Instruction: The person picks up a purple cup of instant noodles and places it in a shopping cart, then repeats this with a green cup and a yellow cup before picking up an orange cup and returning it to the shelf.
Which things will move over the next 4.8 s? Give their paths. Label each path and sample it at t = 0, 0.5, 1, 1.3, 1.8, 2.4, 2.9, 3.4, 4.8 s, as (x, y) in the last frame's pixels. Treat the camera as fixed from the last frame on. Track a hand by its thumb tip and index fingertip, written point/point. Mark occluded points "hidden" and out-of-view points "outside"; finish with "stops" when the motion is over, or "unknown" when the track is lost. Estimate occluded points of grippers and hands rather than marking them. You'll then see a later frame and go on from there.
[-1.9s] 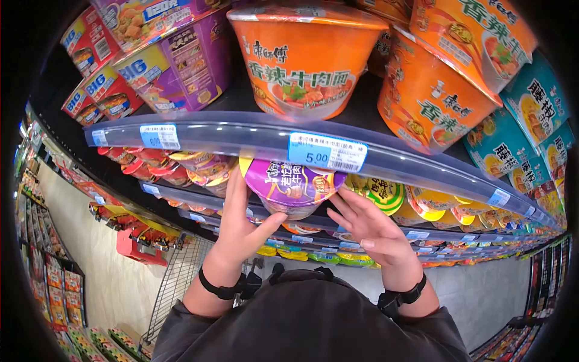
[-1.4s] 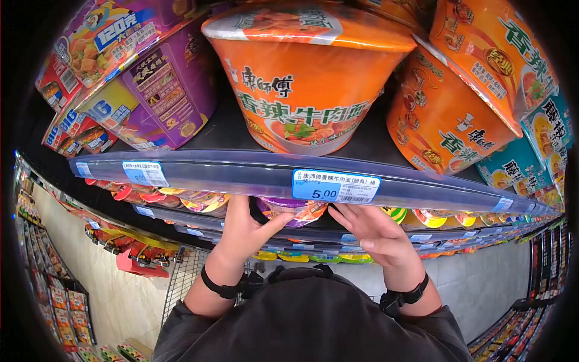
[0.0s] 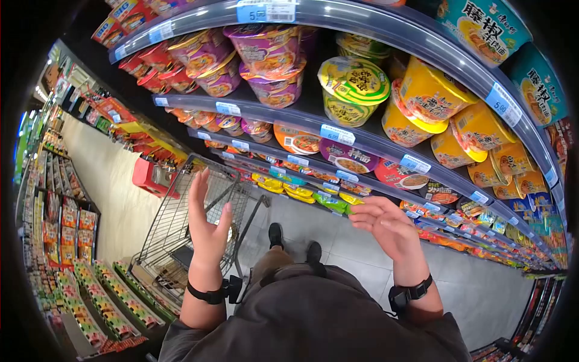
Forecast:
green instant noodle cup: hidden (221, 231) (221, 231) (221, 231) (221, 231) (221, 231) (221, 231) (221, 231) (166, 253)
left hand: (227, 206)/(199, 174) (166, 252)/(138, 233) (127, 298)/(111, 291) (121, 308)/(108, 302) (130, 301)/(118, 294) (149, 274)/(140, 267) (187, 243)/(182, 239) (213, 239)/(214, 238) (157, 264)/(151, 255)
right hand: (385, 220)/(365, 199) (293, 237)/(274, 219) (161, 275)/(157, 262) (137, 287)/(135, 275) (140, 276)/(141, 268) (167, 228)/(168, 229) (204, 217)/(206, 217) (219, 223)/(227, 220) (170, 239)/(177, 239)

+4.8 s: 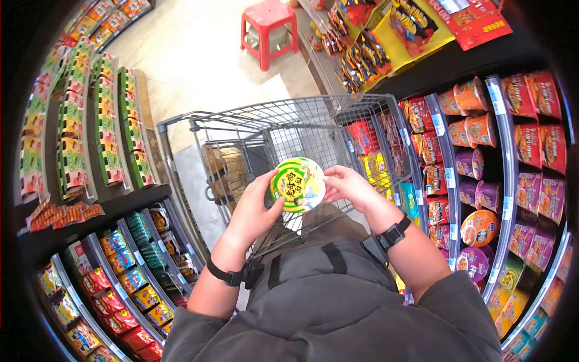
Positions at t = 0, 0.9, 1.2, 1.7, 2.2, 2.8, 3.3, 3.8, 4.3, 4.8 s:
green instant noodle cup: (298, 186) (347, 311) (381, 326) (429, 335) (458, 343) (489, 337) (522, 311) (526, 297) (523, 288) (524, 288)
left hand: (283, 200)/(275, 171) (312, 330)/(332, 288) (349, 338)/(382, 295) (411, 341)/(445, 309) (445, 344)/(472, 327) (475, 337)/(493, 320) (505, 312)/(525, 291) (513, 293)/(534, 269) (516, 289)/(532, 267) (509, 287)/(529, 265)
right hand: (323, 177)/(322, 177) (386, 300)/(370, 294) (409, 319)/(394, 317) (429, 339)/(424, 326) (446, 352)/(449, 337) (469, 355)/(480, 337) (501, 338)/(513, 315) (507, 323)/(518, 303) (500, 318)/(507, 301) (498, 309)/(509, 295)

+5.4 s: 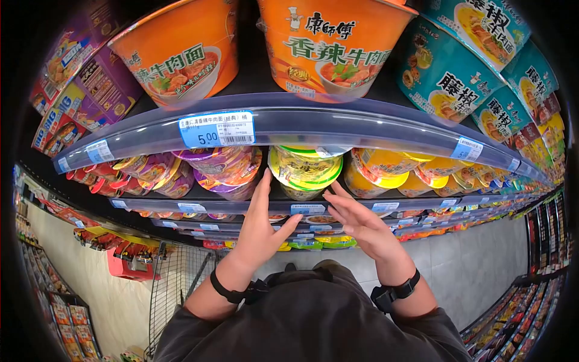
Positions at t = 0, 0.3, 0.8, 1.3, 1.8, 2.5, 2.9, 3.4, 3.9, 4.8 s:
wire shopping cart: (179, 285) (179, 285) (179, 285) (179, 285) (179, 285) (189, 304) (194, 307) (207, 305) (215, 304) (224, 306)
left hand: (294, 217)/(266, 170) (284, 226)/(261, 183) (238, 279)/(221, 262) (243, 353)/(225, 347) (221, 360)/(211, 356) (230, 359)/(219, 351) (237, 360)/(228, 352) (258, 358)/(249, 350) (280, 357)/(271, 349) (292, 358)/(282, 349)
right hand: (345, 235)/(327, 196) (349, 233)/(330, 197) (395, 267)/(371, 249) (396, 307)/(375, 301) (373, 345)/(354, 335) outside outside outside/(375, 360) (422, 339)/(408, 335) (432, 327)/(419, 325)

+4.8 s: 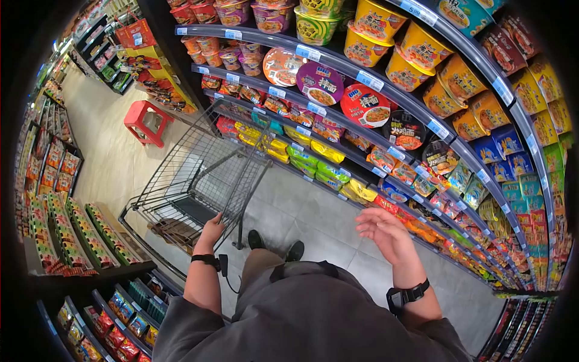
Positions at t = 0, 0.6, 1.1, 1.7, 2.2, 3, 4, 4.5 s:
yellow instant noodle cup: (377, 20) (377, 20) (377, 20) (377, 20) (372, 25) (376, 25) (278, 108) (164, 182)
wire shopping cart: (201, 181) (203, 178) (195, 192) stops
left hand: (222, 226)/(220, 215) (226, 219)/(220, 209) (260, 150)/(259, 133) (338, 35)/(345, 17) (350, 30)/(353, 10) (349, 45)/(344, 15) (258, 156)/(243, 118) (160, 228)/(144, 200)
right hand: (380, 224)/(365, 212) (410, 231)/(396, 216) (418, 201)/(407, 187) (411, 79)/(407, 61) (397, 54)/(407, 34) (415, 67)/(405, 39) (346, 127)/(314, 105) (212, 180)/(194, 162)

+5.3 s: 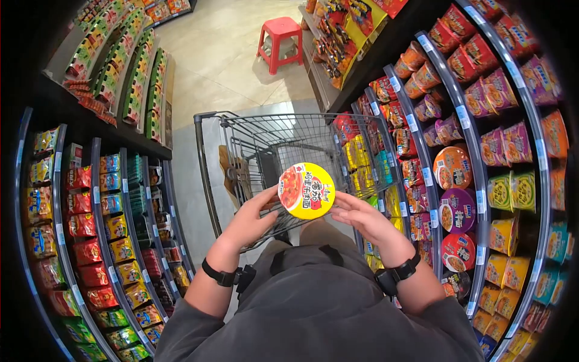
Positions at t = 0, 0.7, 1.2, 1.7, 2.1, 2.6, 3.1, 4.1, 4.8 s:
left hand: (275, 215)/(280, 185) (285, 197)/(281, 199) (292, 201)/(293, 203) (295, 197)/(297, 198) (266, 186)/(271, 180) (239, 199)/(244, 194) (277, 188)/(282, 182) (434, 268)/(438, 262) (504, 275)/(511, 268)
right hand: (340, 213)/(330, 192) (308, 189)/(305, 189) (306, 193)/(305, 193) (305, 196)/(304, 196) (321, 186)/(319, 187) (377, 218)/(370, 213) (406, 240)/(400, 232) (443, 341)/(444, 333) (477, 330)/(487, 317)

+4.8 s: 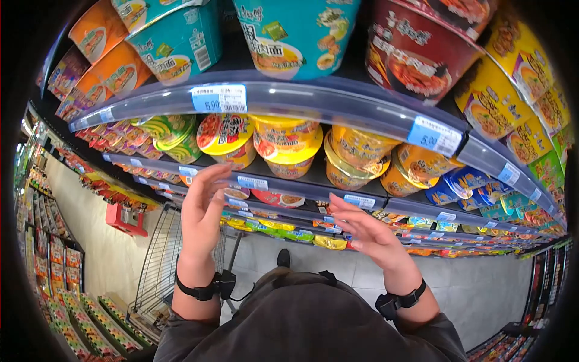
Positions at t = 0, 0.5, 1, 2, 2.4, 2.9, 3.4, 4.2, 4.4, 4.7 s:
yellow instant noodle cup: (286, 133) (286, 133) (278, 140) (285, 270) (265, 305) (177, 338) (150, 350) (150, 326) (160, 311) (183, 298)
left hand: (222, 193)/(225, 167) (240, 141)/(243, 123) (245, 149)/(248, 118) unknown
right hand: (353, 247)/(336, 217) (316, 198)/(306, 149) (311, 198)/(300, 150) (357, 309)/(332, 263) unknown

